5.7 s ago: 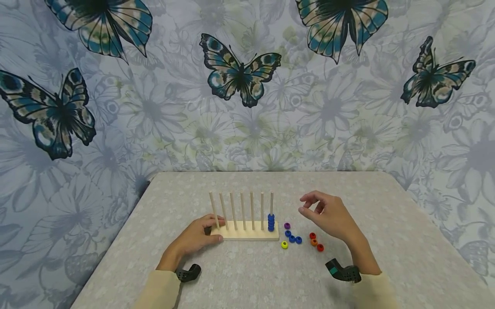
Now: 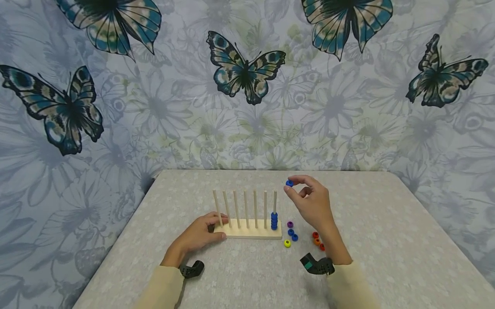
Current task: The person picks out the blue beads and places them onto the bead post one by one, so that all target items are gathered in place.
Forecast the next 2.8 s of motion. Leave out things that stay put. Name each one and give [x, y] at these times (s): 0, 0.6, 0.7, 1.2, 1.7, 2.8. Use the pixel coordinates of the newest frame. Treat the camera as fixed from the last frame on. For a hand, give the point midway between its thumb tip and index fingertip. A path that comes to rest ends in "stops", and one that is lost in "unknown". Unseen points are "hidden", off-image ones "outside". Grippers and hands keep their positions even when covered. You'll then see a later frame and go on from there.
blue bead: [289, 184] [278, 187] [277, 187] [275, 189] [275, 191] [274, 211]
right hand: [280, 184] [269, 188] [269, 188] [266, 189] stops

